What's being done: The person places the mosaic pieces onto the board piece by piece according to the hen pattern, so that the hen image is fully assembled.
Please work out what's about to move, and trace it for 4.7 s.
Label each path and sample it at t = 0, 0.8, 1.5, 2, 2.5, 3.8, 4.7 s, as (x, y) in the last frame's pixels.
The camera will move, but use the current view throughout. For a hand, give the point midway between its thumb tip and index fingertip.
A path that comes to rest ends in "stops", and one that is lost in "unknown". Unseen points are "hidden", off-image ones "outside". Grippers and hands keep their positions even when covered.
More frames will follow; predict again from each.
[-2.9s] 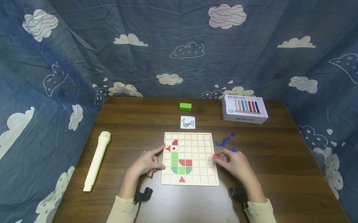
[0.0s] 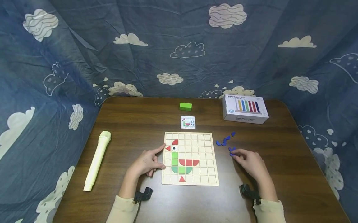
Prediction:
blue semicircle mosaic piece: (232, 155) (234, 154) (233, 153) (218, 150) (199, 154) (197, 155) (196, 156)
right hand: (237, 153) (238, 153) (238, 152) (222, 150) (202, 154) (200, 154) (222, 143)

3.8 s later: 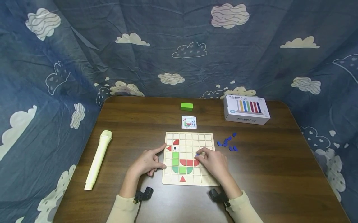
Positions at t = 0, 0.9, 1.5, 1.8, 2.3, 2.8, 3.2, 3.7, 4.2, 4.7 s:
blue semicircle mosaic piece: (219, 144) (219, 144) (218, 145) (218, 142) (216, 141) (217, 143) (217, 144) (218, 143) (218, 143) (209, 147)
right hand: (201, 154) (223, 144) (223, 144) (224, 142) (221, 140) (223, 142) (223, 142) (222, 142) (221, 142) (213, 146)

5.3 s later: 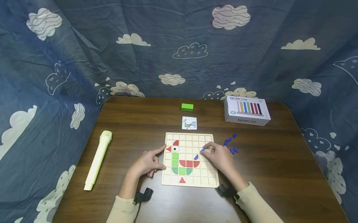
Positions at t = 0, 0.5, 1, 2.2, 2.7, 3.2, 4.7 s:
blue semicircle mosaic piece: (232, 151) (232, 151) hidden (231, 150) (228, 147) (226, 146) (205, 157)
right hand: (208, 149) (207, 149) (212, 147) (236, 149) (234, 147) (231, 147) (209, 157)

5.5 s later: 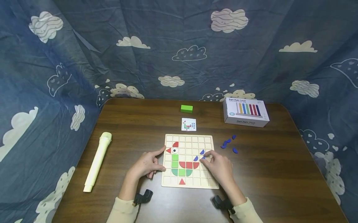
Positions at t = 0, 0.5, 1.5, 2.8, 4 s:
blue semicircle mosaic piece: (223, 147) (223, 147) (224, 146) (204, 165) (203, 166)
right hand: (208, 157) (227, 148) (229, 146) (209, 166) (222, 156)

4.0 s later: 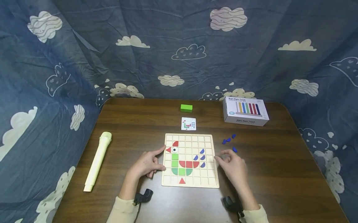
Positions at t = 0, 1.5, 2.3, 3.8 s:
blue semicircle mosaic piece: (235, 150) (225, 146) (210, 150) (209, 151)
right hand: (222, 155) (230, 147) (215, 151) (232, 140)

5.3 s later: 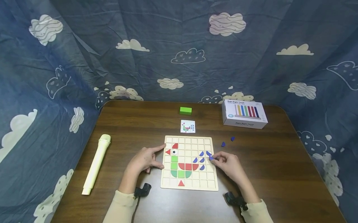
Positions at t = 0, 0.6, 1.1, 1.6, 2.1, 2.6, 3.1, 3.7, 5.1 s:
blue semicircle mosaic piece: (233, 139) (233, 139) (233, 139) (233, 139) (232, 138) (232, 138) (218, 154) (210, 166) (210, 167)
right hand: (217, 159) (215, 160) (215, 159) (217, 157) (239, 138) (238, 139) (223, 155) (216, 167) (229, 145)

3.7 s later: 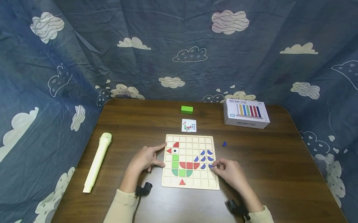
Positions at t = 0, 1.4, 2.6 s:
blue semicircle mosaic piece: (224, 144) (223, 144) (213, 170)
right hand: (217, 167) (230, 145) (219, 172)

